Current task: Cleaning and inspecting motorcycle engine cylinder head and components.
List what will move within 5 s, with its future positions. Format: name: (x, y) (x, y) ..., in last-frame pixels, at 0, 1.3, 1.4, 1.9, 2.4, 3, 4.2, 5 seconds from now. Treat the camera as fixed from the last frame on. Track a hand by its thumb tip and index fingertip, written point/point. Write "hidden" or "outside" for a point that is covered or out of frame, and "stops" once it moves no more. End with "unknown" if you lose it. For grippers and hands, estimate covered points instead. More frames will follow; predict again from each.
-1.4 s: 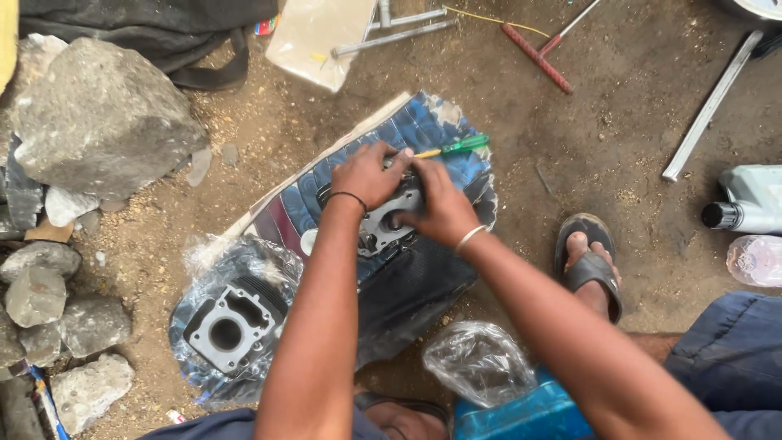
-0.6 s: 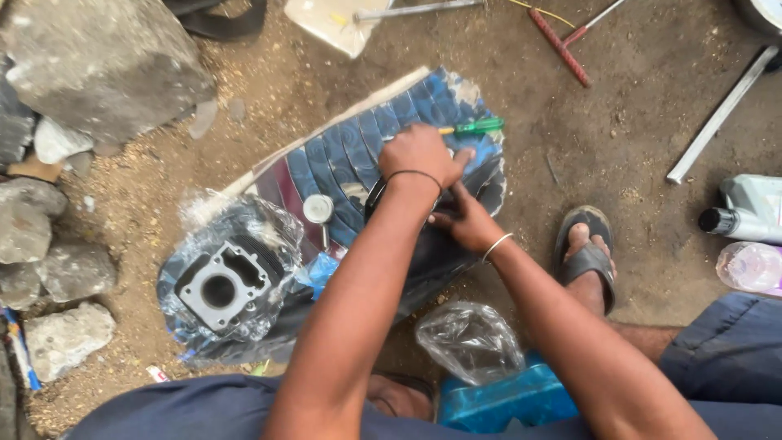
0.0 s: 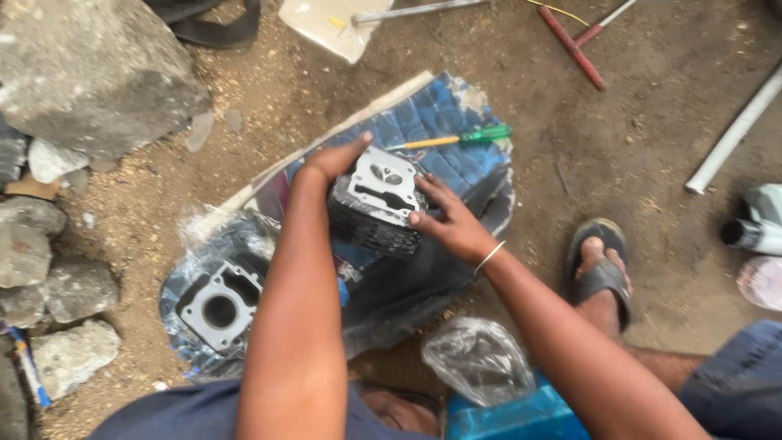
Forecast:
finned engine cylinder head: (379, 199) (405, 211) (407, 201) (398, 193) (403, 196) (378, 172) (418, 210) (411, 199)
green-handled screwdriver with yellow shaft: (450, 141) (450, 141) (450, 141) (450, 141) (450, 141) (459, 157) (470, 176) (471, 205)
left hand: (374, 139)/(356, 154) (415, 151)/(361, 139) (431, 155)/(368, 120) (415, 140)/(386, 131) (413, 139)/(386, 137) (380, 111)/(344, 120) (379, 204)/(368, 211) (398, 201)/(344, 208)
right hand: (414, 213)/(417, 177) (425, 274)/(432, 178) (421, 260)/(433, 173) (405, 248)/(430, 179) (412, 246)/(422, 190) (479, 162)/(471, 148) (503, 191)/(471, 166) (507, 222)/(479, 193)

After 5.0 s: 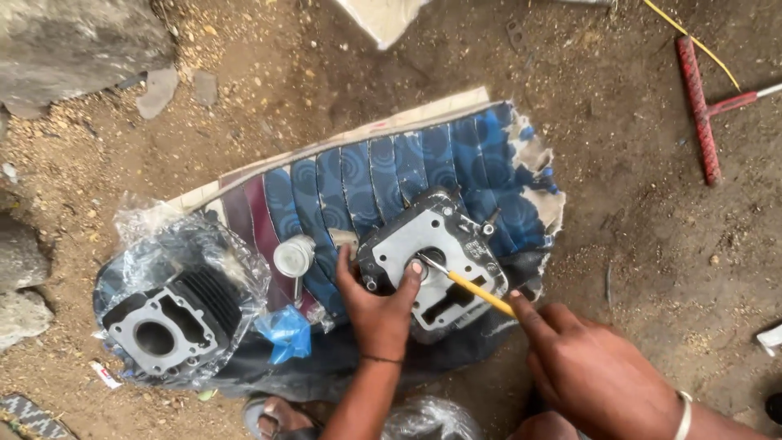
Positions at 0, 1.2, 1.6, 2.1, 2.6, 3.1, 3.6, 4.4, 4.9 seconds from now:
finned engine cylinder head: (430, 266) (434, 271) (434, 272) (432, 272) (427, 274) (468, 271) (475, 250) (479, 247) (496, 249)
green-handled screwdriver with yellow shaft: (503, 308) (526, 298) (526, 292) (558, 291) (631, 360) (751, 335) outside (742, 270) (754, 180)
left hand: (413, 268)/(345, 247) (422, 268)/(357, 235) (423, 267)/(358, 234) (419, 269)/(359, 237) (423, 271)/(360, 238) (399, 267)/(375, 232) (473, 242)/(408, 206) (485, 227)/(442, 229) (486, 221)/(447, 228)
right hand: (541, 349)/(517, 290) (547, 327)/(518, 287) (548, 322)/(522, 283) (559, 321)/(542, 300) (547, 340)/(552, 339) (576, 320)/(589, 306) (583, 245)/(575, 233) (633, 232)/(604, 227) (633, 158)/(609, 167)

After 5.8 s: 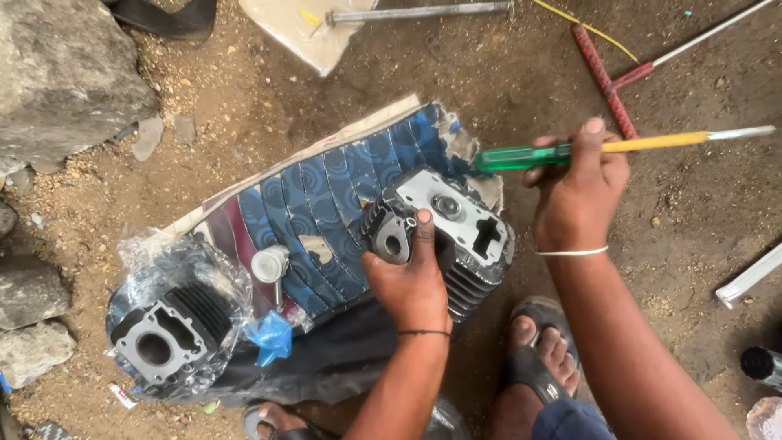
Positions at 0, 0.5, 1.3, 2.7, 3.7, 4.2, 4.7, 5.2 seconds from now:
finned engine cylinder head: (440, 242) (441, 239) (439, 231) (431, 220) (445, 219) stops
green-handled screwdriver with yellow shaft: (617, 147) (619, 144) (586, 157) (551, 161) (580, 154) (599, 158) (535, 236) (545, 245)
left hand: (425, 213)/(400, 224) (427, 211)/(402, 224) (430, 207)/(402, 228) (450, 233)/(414, 231) (455, 231)/(421, 230) stops
right hand: (590, 122)/(571, 142) (575, 122)/(560, 137) (558, 135)/(541, 150) (539, 145)/(520, 161) (562, 139)/(545, 154) (575, 148)/(560, 160) (532, 247)/(526, 222) (539, 246)/(534, 251)

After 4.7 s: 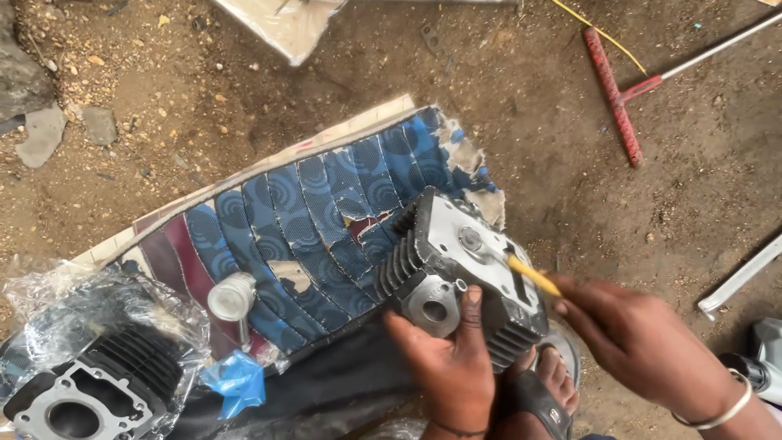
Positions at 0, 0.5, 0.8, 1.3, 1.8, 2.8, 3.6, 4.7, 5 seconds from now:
finned engine cylinder head: (459, 275) (460, 273) (459, 270) (460, 272) (464, 270) (460, 263) (466, 277) (406, 283) (398, 291)
green-handled screwdriver with yellow shaft: (562, 296) (567, 300) (564, 300) (560, 312) (562, 315) (533, 313) (584, 303) (535, 249) (535, 249)
left hand: (474, 293)/(427, 284) (474, 294)/(428, 283) (475, 293)/(427, 282) (474, 294)/(427, 286) (480, 295)/(435, 291) (479, 289)/(435, 287) (472, 298)/(428, 291) (382, 290)/(378, 280) (385, 307)/(351, 274)
right hand: (562, 311)/(548, 275) (564, 305)/(549, 301) (567, 306)/(544, 298) (553, 315)/(540, 319) (556, 314)/(545, 325) (526, 312)/(515, 299) (576, 313)/(553, 269) (428, 253)/(447, 211) (427, 259)/(446, 214)

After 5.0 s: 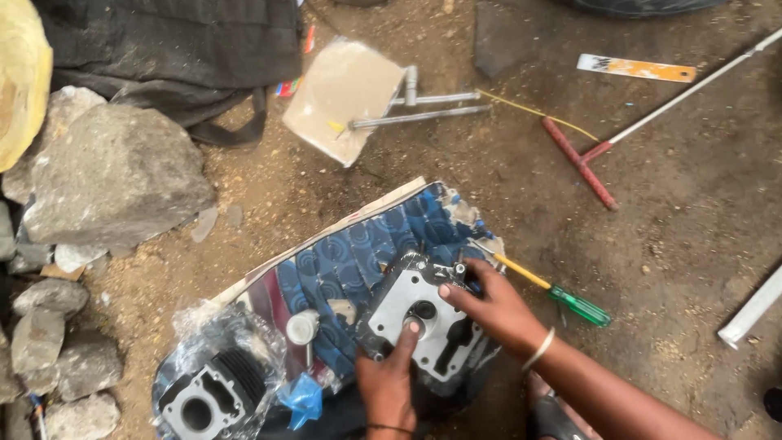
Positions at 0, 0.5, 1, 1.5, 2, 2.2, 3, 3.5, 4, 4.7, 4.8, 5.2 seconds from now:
finned engine cylinder head: (425, 320) (387, 345) (401, 356) (400, 358) (404, 337) (408, 331) (414, 370) (433, 377) (461, 354) (399, 343) (394, 335) (403, 330)
left hand: (412, 327)/(391, 310) (394, 376)/(334, 363) (383, 399)/(362, 379) (368, 407)/(352, 359) (370, 363)/(352, 334) (382, 356)/(349, 330) (370, 365)/(404, 349) (383, 338)/(401, 336) (357, 327)/(364, 324) (351, 343)/(379, 331) (348, 341)/(376, 326) (371, 323)/(392, 315)
right hand: (443, 292)/(462, 263) (426, 350)/(417, 286) (449, 338)/(442, 340) (428, 352)/(447, 336) (446, 338)/(447, 319) (467, 334)/(454, 315) (474, 388)/(449, 340) (482, 395)/(466, 350) (514, 370)/(492, 330) (420, 353)/(428, 323) (410, 352)/(431, 315) (407, 359)/(407, 318)

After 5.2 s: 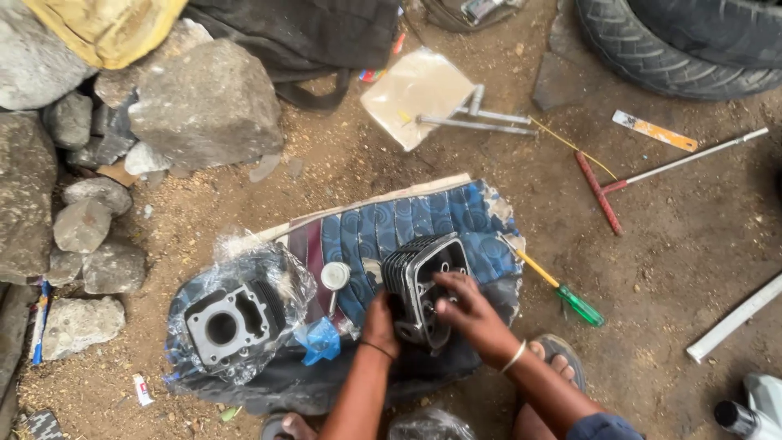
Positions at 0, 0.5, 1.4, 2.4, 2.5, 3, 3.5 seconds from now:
finned engine cylinder head: (425, 291) (429, 291) (478, 322) (449, 289) (455, 287) (464, 313) (463, 310)
small metal engine valve: hidden hidden hidden (377, 283) (363, 281) (378, 267) (391, 255)
left hand: (390, 286)/(411, 283) (394, 281)/(418, 280) (438, 295)/(435, 305) (385, 281)/(384, 290) (375, 278)/(374, 287) (382, 275)/(373, 262) (379, 290)/(377, 266)
right hand: (435, 305)/(434, 277) (443, 320)/(434, 271) (513, 351)/(479, 334) (486, 300)/(484, 300) (495, 285)/(491, 288) (514, 340)/(502, 328) (506, 338)/(499, 333)

